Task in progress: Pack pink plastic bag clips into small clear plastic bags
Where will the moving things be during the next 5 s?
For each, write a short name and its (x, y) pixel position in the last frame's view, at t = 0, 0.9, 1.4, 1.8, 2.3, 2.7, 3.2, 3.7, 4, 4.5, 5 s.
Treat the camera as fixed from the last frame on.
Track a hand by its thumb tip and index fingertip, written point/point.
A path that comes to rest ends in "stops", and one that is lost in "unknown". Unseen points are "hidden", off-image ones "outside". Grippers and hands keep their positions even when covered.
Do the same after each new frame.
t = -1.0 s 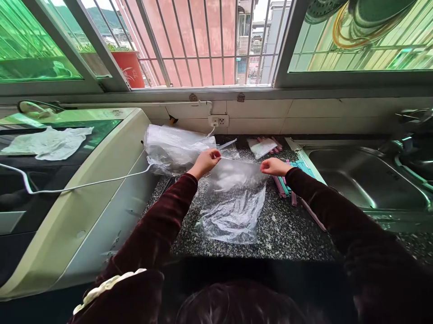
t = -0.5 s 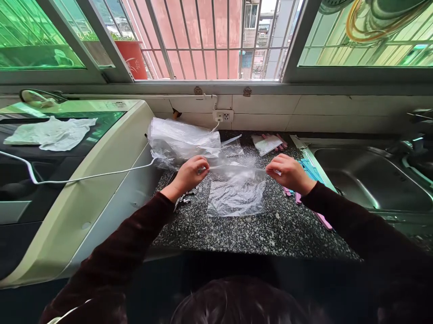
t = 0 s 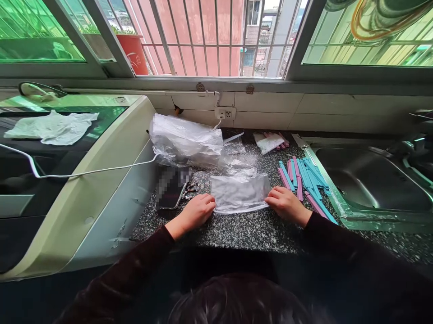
clear plastic bag: (240, 193) (242, 194) (244, 195) (246, 197) (243, 195) (246, 195) (241, 195) (240, 197) (243, 195) (244, 193) (250, 195)
left hand: (212, 206)/(212, 210) (208, 182)/(210, 177) (213, 180)/(216, 177) (229, 201)/(231, 191) (217, 221)/(221, 217) (218, 221)/(221, 213) (221, 221)/(224, 215) (225, 199)/(225, 190) (217, 183)/(216, 178) (217, 178)/(220, 179) (232, 207)/(235, 202)
right hand: (268, 199)/(267, 203) (265, 180)/(261, 173) (270, 177)/(266, 177) (267, 193)/(265, 191) (273, 206)/(273, 210) (278, 202)/(279, 206) (241, 195)/(237, 187) (253, 191)/(249, 186) (264, 181)/(261, 178) (264, 175)/(264, 177) (268, 177)/(270, 180)

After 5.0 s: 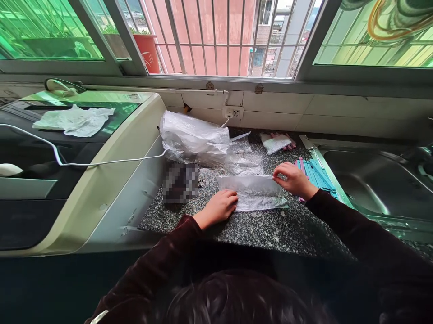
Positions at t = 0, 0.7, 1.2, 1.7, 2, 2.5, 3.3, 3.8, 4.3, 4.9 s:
clear plastic bag: (254, 193) (252, 204) (254, 206) (252, 206) (255, 204) (251, 207) (245, 212) (248, 206) (243, 198) (249, 193)
left hand: (236, 204)/(239, 200) (223, 204)/(226, 206) (227, 220)/(232, 217) (238, 219)/(243, 211) (238, 226)/(242, 216) (230, 225)/(233, 217) (232, 223)/(229, 217) (232, 200)/(233, 200) (227, 180)/(225, 181) (245, 166)/(246, 160)
right hand: (273, 176)/(275, 180) (282, 205)/(280, 209) (284, 209)/(279, 208) (264, 197)/(268, 200) (281, 190)/(284, 194) (260, 212)/(264, 215) (256, 204)/(254, 202) (259, 197)/(259, 197) (263, 208)/(267, 211) (247, 190)/(251, 195)

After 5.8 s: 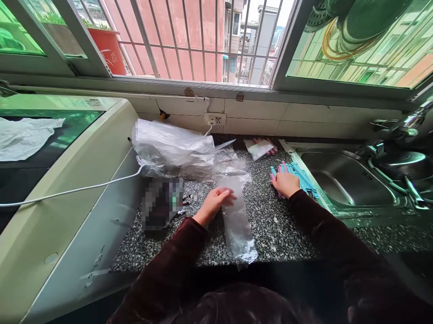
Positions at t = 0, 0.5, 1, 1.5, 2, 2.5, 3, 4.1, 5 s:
clear plastic bag: (237, 219) (231, 211) (231, 215) (235, 224) (233, 223) (232, 225) (230, 228) stops
pink plastic bag clip: (273, 178) (258, 195) (266, 201) (263, 193) (239, 186) (237, 191) (240, 194) (236, 193) (237, 191)
right hand: (271, 180)/(276, 180) (261, 193)/(260, 194) (265, 202)/(273, 206) (268, 199)/(273, 201) (247, 190)/(248, 189) (247, 194)/(245, 192) (242, 200)/(243, 190) (241, 198)/(240, 196) (243, 193)/(242, 191)

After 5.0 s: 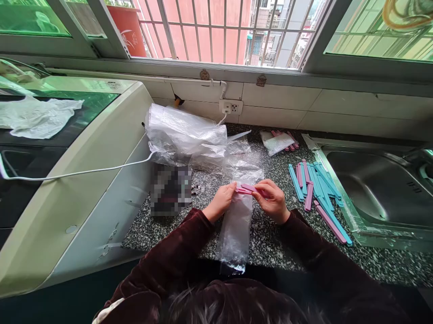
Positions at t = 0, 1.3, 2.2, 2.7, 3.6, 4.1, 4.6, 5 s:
clear plastic bag: (235, 229) (231, 224) (228, 219) (226, 216) (227, 221) (227, 220) (234, 220) (235, 226)
pink plastic bag clip: (246, 189) (258, 188) (262, 185) (259, 183) (260, 188) (262, 189) (270, 181) (262, 189)
left hand: (239, 181)/(240, 194) (233, 174)/(233, 190) (224, 169)/(227, 184) (221, 167)/(222, 183) (226, 171)/(227, 185) (229, 173)/(230, 183) (243, 193)/(242, 190) (247, 197)/(245, 198)
right hand: (253, 191)/(251, 189) (270, 187)/(269, 183) (277, 186)/(277, 181) (277, 186)/(277, 181) (259, 192)/(261, 185) (259, 191)/(259, 188) (268, 183)/(269, 181) (260, 191)/(260, 188)

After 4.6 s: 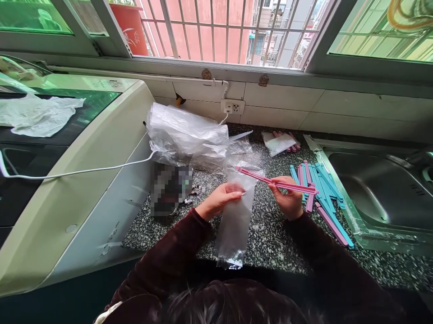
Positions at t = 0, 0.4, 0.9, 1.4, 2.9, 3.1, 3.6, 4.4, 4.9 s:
pink plastic bag clip: (272, 182) (263, 190) (261, 191) (262, 188) (259, 191) (259, 191) (256, 190) (247, 190) (244, 189)
left hand: (245, 194)/(244, 190) (248, 198)/(246, 199) (248, 196)/(249, 190) (248, 196)/(250, 188) (244, 189)/(231, 172) (245, 190)/(245, 188) (242, 186)/(243, 185) (247, 191)/(248, 189) (251, 198)/(254, 193)
right hand: (270, 184)/(270, 182) (261, 192)/(261, 189) (259, 193)/(260, 192) (261, 189)/(262, 187) (259, 193)/(260, 191) (258, 193)/(259, 191) (262, 194)/(263, 187) (259, 197)/(255, 191) (257, 195)/(252, 191)

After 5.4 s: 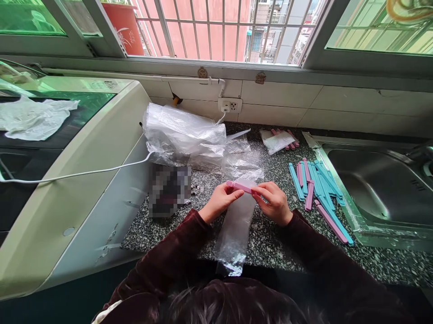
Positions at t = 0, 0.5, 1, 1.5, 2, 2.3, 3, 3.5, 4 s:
clear plastic bag: (235, 228) (235, 227) (236, 227) (237, 227) (244, 214) (247, 214) (241, 218) (240, 213) (237, 223)
pink plastic bag clip: (242, 187) (244, 190) (244, 190) (244, 190) (254, 179) (256, 178) (239, 181) (236, 179) (243, 187)
left hand: (246, 191)/(242, 189) (239, 185)/(236, 189) (241, 186)/(235, 193) (240, 186)/(236, 193) (249, 200)/(247, 210) (250, 204)/(247, 215) (235, 181)/(236, 180) (232, 179)/(232, 178) (241, 186)/(240, 186)
right hand: (254, 194)/(249, 190) (254, 193)/(255, 183) (252, 193)/(254, 196) (252, 193)/(254, 196) (265, 184)/(265, 187) (267, 183)/(268, 186) (249, 198)/(251, 200) (249, 198)/(252, 202) (256, 191)/(254, 188)

